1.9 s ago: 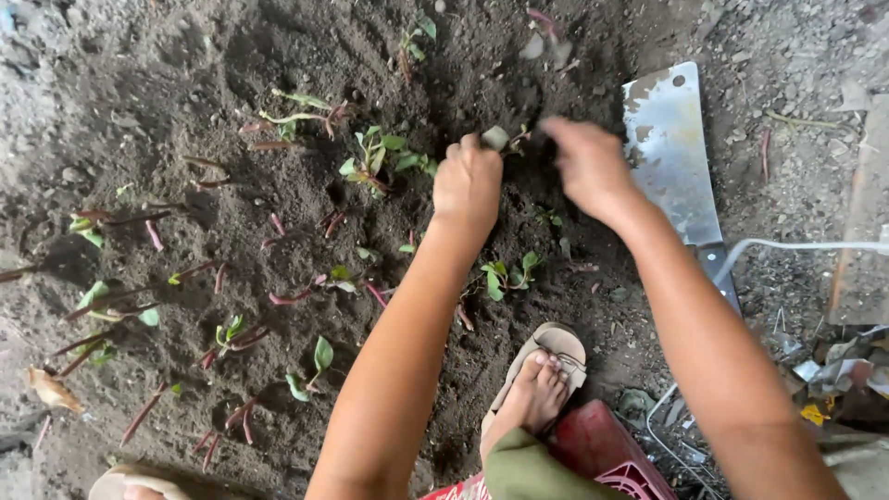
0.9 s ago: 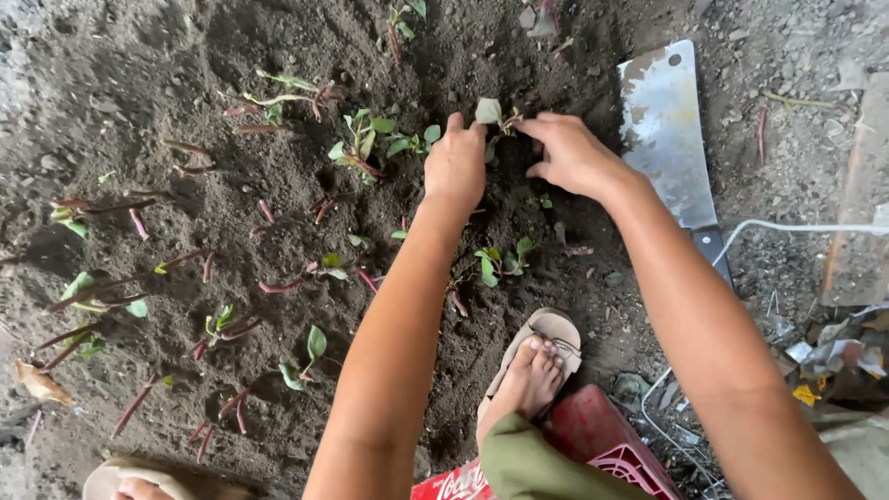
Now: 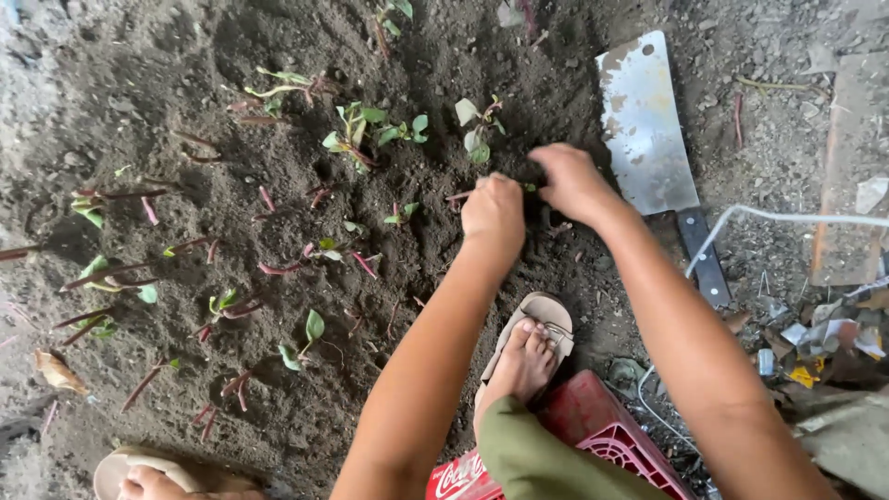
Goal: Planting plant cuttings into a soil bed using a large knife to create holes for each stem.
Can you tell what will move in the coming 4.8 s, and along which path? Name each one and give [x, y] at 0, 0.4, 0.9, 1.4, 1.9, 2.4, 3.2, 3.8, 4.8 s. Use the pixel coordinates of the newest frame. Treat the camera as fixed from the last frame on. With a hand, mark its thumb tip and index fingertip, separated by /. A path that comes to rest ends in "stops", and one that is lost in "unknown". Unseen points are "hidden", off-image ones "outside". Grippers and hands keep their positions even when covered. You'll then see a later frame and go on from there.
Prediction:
left hand: [499, 199]/[497, 196] [497, 205]/[497, 194] [532, 252]/[522, 213] [473, 329]/[465, 306] [474, 332]/[452, 300] [500, 273]/[474, 242] [476, 308]/[473, 284] [464, 299]/[434, 278] [449, 373]/[415, 341]
right hand: [545, 192]/[531, 160] [588, 181]/[567, 155] [568, 245]/[547, 209] [555, 275]/[554, 256] [525, 300]/[539, 258] [516, 253]/[502, 234] [533, 254]/[528, 230] [472, 293]/[460, 252] [434, 281]/[415, 273]

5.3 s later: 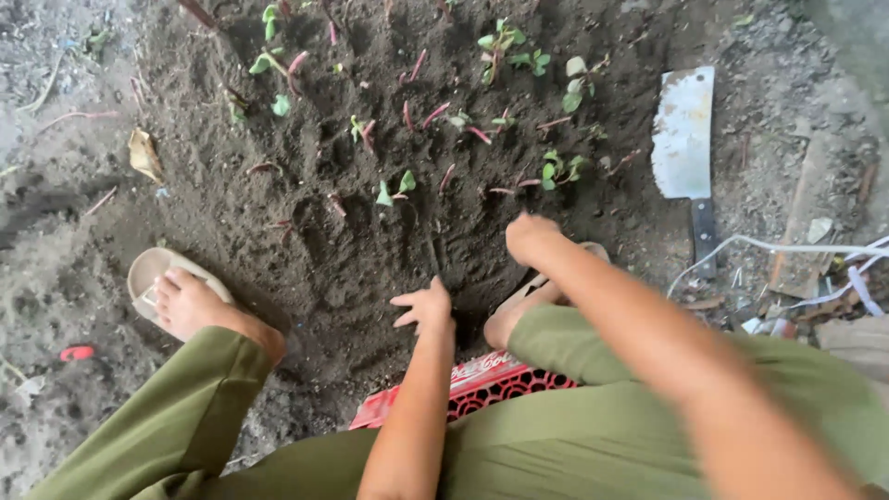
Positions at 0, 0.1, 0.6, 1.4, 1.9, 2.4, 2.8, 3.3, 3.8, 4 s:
left hand: [440, 277]/[392, 302] [439, 270]/[399, 299] [442, 261]/[429, 229] [458, 238]/[460, 219] [429, 265]/[413, 240] [440, 214]/[435, 186] [392, 269]/[371, 245] [385, 224]/[377, 194] [360, 260]/[359, 247] [343, 302]/[317, 341]
right hand: [518, 245]/[525, 249] [530, 231]/[538, 200] [491, 262]/[522, 221] [491, 230]/[517, 201] [441, 240]/[469, 213] [450, 213]/[455, 184] [419, 248]/[438, 218] [404, 213]/[403, 193] [408, 235]/[399, 228] [460, 284]/[492, 258]

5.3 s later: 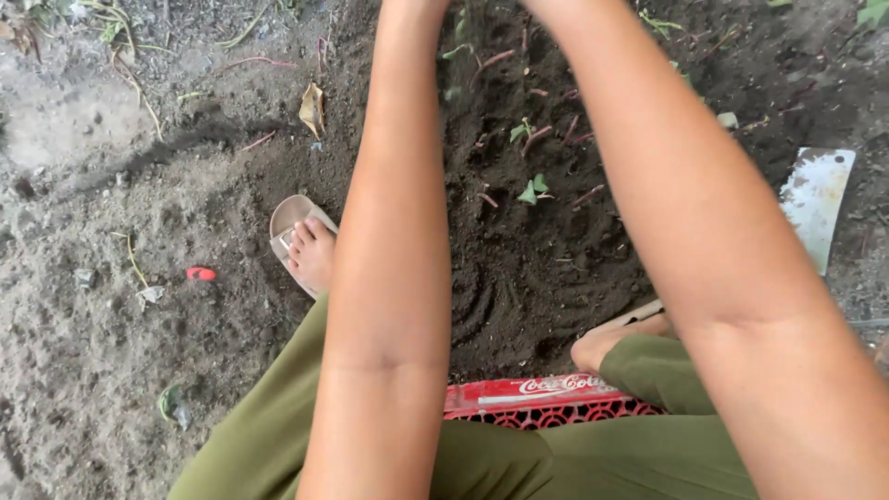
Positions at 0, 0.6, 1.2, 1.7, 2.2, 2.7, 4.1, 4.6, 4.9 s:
left hand: [423, 77]/[434, 66] outside [490, 253]/[453, 240] [589, 90]/[597, 101] [550, 87]/[551, 90] [539, 92]/[547, 89] [623, 25]/[630, 20] unknown
right hand: [477, 47]/[454, 54] [601, 46]/[584, 38] [566, 250]/[584, 232] [599, 103]/[593, 79] [607, 76]/[581, 47] [613, 78]/[588, 58] outside unknown

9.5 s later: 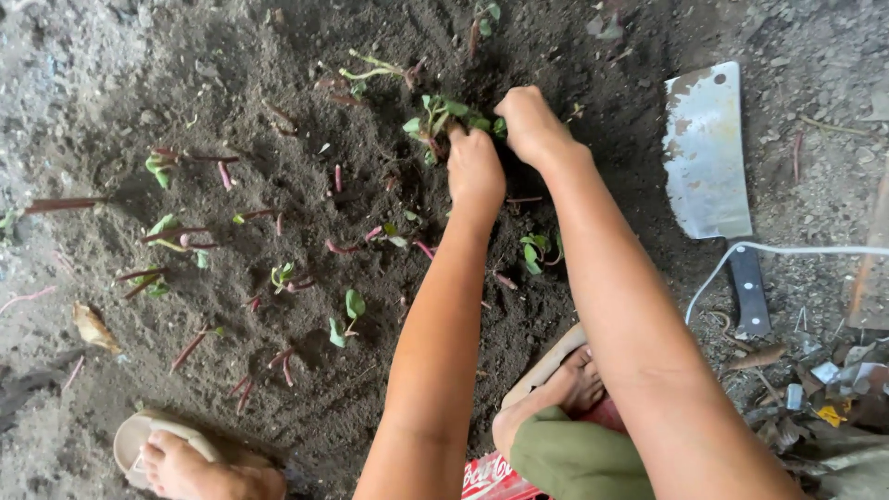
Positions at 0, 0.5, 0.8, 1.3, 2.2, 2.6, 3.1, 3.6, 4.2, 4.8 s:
left hand: [477, 156]/[482, 147] [395, 152]/[401, 143] [387, 164]/[387, 145] [328, 212]/[323, 191] [227, 372]/[217, 367] [432, 356]/[429, 333] [452, 299]/[451, 277] [452, 295]/[453, 278] [462, 310]/[436, 281] [462, 294]/[446, 264]
right hand: [519, 128]/[502, 99] [487, 162]/[483, 162] [488, 150]/[469, 128] [467, 166]/[470, 163] [505, 256]/[497, 241] [539, 306]/[544, 279] [485, 281]/[488, 271] [479, 292]/[478, 282] [479, 281]/[483, 259] [484, 265]/[479, 241]

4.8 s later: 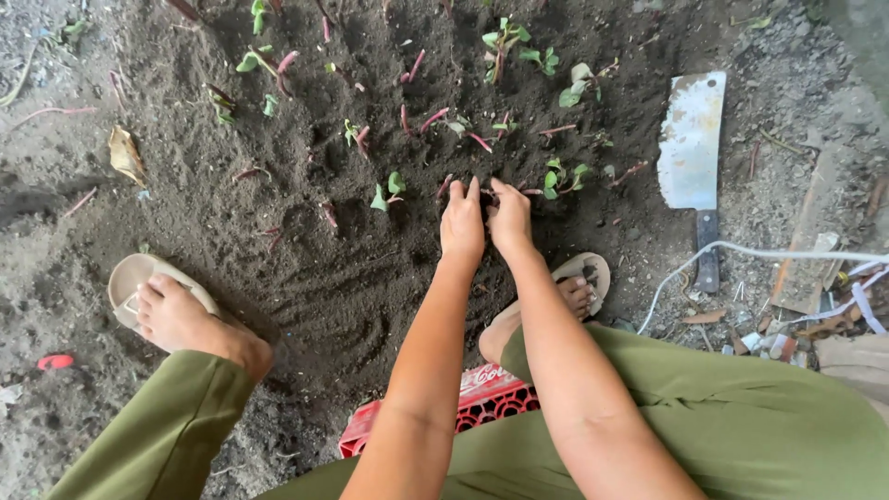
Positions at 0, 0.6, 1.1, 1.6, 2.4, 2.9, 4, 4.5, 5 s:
left hand: [477, 211]/[471, 179] [429, 252]/[418, 231] [316, 280]/[265, 284] [357, 288]/[307, 291] [3, 42]/outside [112, 155]/[109, 141] [63, 229]/[55, 215] [145, 228]/[117, 218] [438, 274]/[395, 278]
right hand: [495, 201]/[495, 179] [517, 244]/[545, 224] [467, 244]/[496, 223] [401, 283]/[430, 257] outside [299, 108]/[283, 102] [159, 121]/[164, 74] [305, 312]/[290, 309] [531, 220]/[526, 217]

